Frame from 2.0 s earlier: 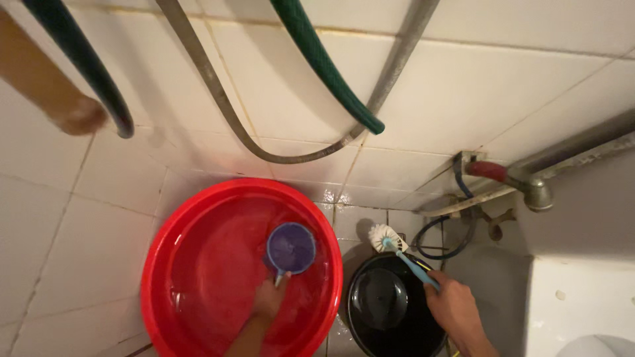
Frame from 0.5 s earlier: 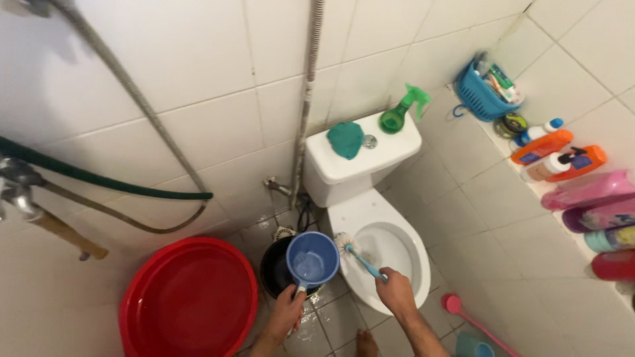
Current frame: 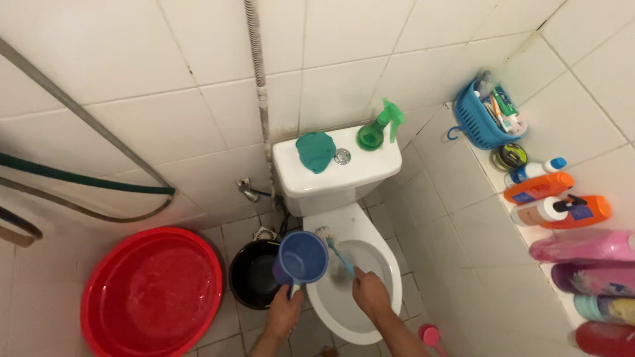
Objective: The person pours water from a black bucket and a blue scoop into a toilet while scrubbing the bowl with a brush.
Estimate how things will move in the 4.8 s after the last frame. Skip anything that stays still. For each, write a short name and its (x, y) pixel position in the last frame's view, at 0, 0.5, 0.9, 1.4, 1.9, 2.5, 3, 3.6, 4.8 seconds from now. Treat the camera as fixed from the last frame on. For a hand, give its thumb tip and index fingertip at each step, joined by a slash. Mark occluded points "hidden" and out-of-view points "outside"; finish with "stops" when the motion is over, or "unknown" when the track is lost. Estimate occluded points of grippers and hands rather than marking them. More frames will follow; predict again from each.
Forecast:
blue plastic water scoop: (302, 259) (317, 253) (321, 250) (314, 260) (308, 261) (299, 247) (306, 238) (327, 237) (293, 281)
toilet brush with light blue handle: (338, 254) (364, 245) (355, 253) (350, 265) (349, 253) (355, 249) (356, 243) (362, 247) (359, 242)
left hand: (300, 292)/(296, 289) (325, 280)/(316, 279) (331, 282)/(320, 277) (322, 294)/(314, 286) (317, 295)/(307, 288) (310, 278)/(302, 276) (325, 267)/(314, 263) (348, 266)/(332, 260) (309, 318)/(305, 313)
right hand: (356, 281)/(355, 267) (382, 276)/(383, 264) (376, 278)/(373, 264) (371, 286)/(366, 270) (367, 285)/(367, 271) (369, 284)/(370, 269) (374, 275)/(374, 262) (386, 274)/(382, 259) (380, 269)/(377, 255)

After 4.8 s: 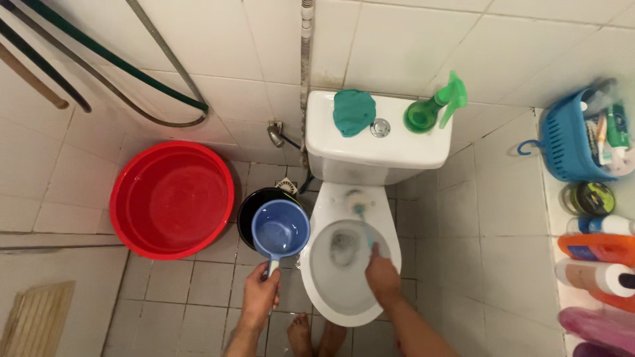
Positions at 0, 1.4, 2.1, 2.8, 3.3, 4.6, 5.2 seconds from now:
blue plastic water scoop: (280, 229) (284, 231) (285, 232) (322, 237) (341, 247) (343, 204) (299, 218)
toilet brush with light blue handle: (364, 221) (351, 231) (365, 219) (406, 303) (413, 275) (377, 233) (340, 239)
left hand: (279, 270)/(279, 263) (283, 272)/(282, 263) (285, 274)/(284, 264) (316, 279)/(315, 268) (336, 290)/(329, 275) (359, 243)/(347, 229) (314, 261)/(303, 244)
right hand: (373, 256)/(377, 242) (364, 273)/(368, 257) (368, 258)/(374, 245) (415, 349)/(422, 329) (425, 315)/(428, 301) (383, 276)/(389, 259) (359, 279)/(358, 259)

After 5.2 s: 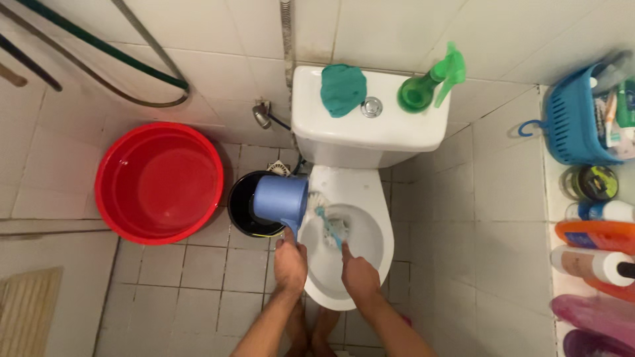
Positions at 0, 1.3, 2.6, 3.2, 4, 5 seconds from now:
blue plastic water scoop: (282, 201) (309, 285) (280, 250) (244, 237) (134, 222) (124, 193)
toilet brush with light blue handle: (326, 221) (369, 327) (385, 283) (355, 265) (236, 255) (185, 163)
left hand: (299, 245)/(287, 228) (299, 338)/(298, 318) (279, 298)/(279, 284) (253, 282)/(254, 270) (138, 259)/(144, 255) (129, 218)/(133, 212)
right hand: (346, 261)/(346, 241) outside/(394, 349) (399, 332)/(402, 305) (372, 293)/(372, 287) (251, 279)/(257, 273) (194, 176)/(201, 171)

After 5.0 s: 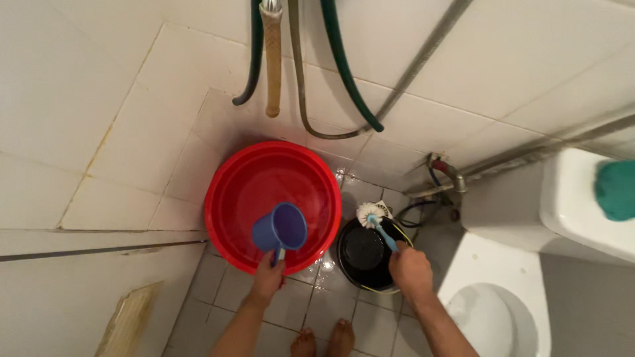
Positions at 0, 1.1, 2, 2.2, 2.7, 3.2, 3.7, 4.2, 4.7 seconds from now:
blue plastic water scoop: (281, 228) (302, 207) (315, 212) (328, 229) (399, 273) (508, 325) (561, 340) (583, 356) outside
toilet brush with light blue handle: (381, 231) (379, 214) (389, 225) (404, 246) (465, 318) (551, 351) (558, 353) outside outside
left hand: (283, 261)/(281, 251) (313, 235)/(304, 221) (310, 244)/(309, 242) (320, 267)/(317, 261) (376, 325)/(367, 307) outside/(477, 354) outside outside outside
right hand: (394, 252)/(397, 245) (389, 229)/(392, 224) (403, 246)/(404, 241) (420, 271)/(422, 264) outside/(481, 349) outside outside outside outside

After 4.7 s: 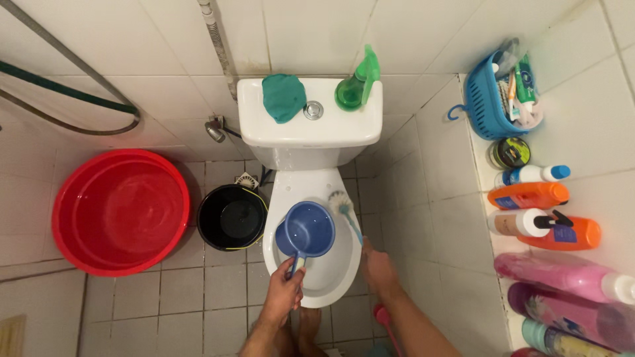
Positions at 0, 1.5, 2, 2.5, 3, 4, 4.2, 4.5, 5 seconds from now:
blue plastic water scoop: (306, 231) (333, 230) (318, 204) (280, 189) (244, 214) (228, 266) (242, 281) (260, 299) (298, 307)
toilet brush with light blue handle: (349, 219) (369, 254) (361, 244) (311, 222) (287, 234) (286, 326) (296, 331) (289, 334) (316, 344)
left hand: (304, 271)/(298, 259) (337, 271)/(327, 253) (326, 243)/(315, 226) (294, 227)/(280, 215) (252, 254)/(242, 241) (213, 307)/(211, 288) (222, 322)/(222, 300) (237, 341)/(241, 317) (269, 356)/(278, 330)
right hand: (366, 253)/(368, 239) (384, 298)/(384, 275) (374, 281)/(376, 264) (329, 248)/(325, 230) (309, 268)/(305, 249) outside/(302, 351) outside outside/(302, 352) outside

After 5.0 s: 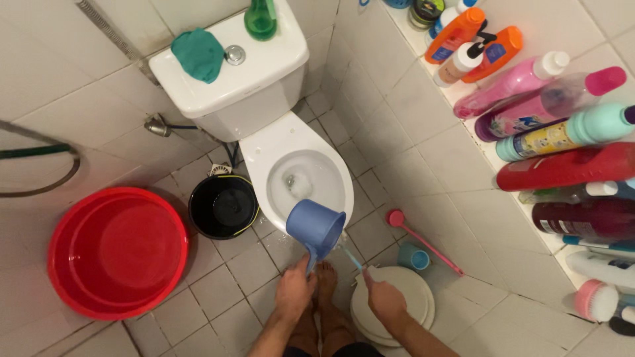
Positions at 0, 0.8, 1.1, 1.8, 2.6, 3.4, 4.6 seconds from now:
blue plastic water scoop: (316, 227) (338, 196) (350, 180) (354, 139) (314, 116) (208, 188) (171, 220)
toilet brush with light blue handle: (350, 255) (370, 223) (367, 228) (370, 200) (366, 165) (301, 142) (291, 217)
left hand: (312, 275)/(309, 253) (332, 242)/(328, 222) (343, 228)/(337, 207) (346, 186)/(342, 166) (317, 166)/(310, 151) (237, 213)/(230, 212) (196, 248)/(193, 245)
right hand: (372, 290)/(365, 269) (388, 261)/(384, 238) (390, 266)/(383, 244) (392, 236)/(388, 216) (393, 194)/(389, 177) (325, 167)/(321, 155) (316, 241)/(312, 224)

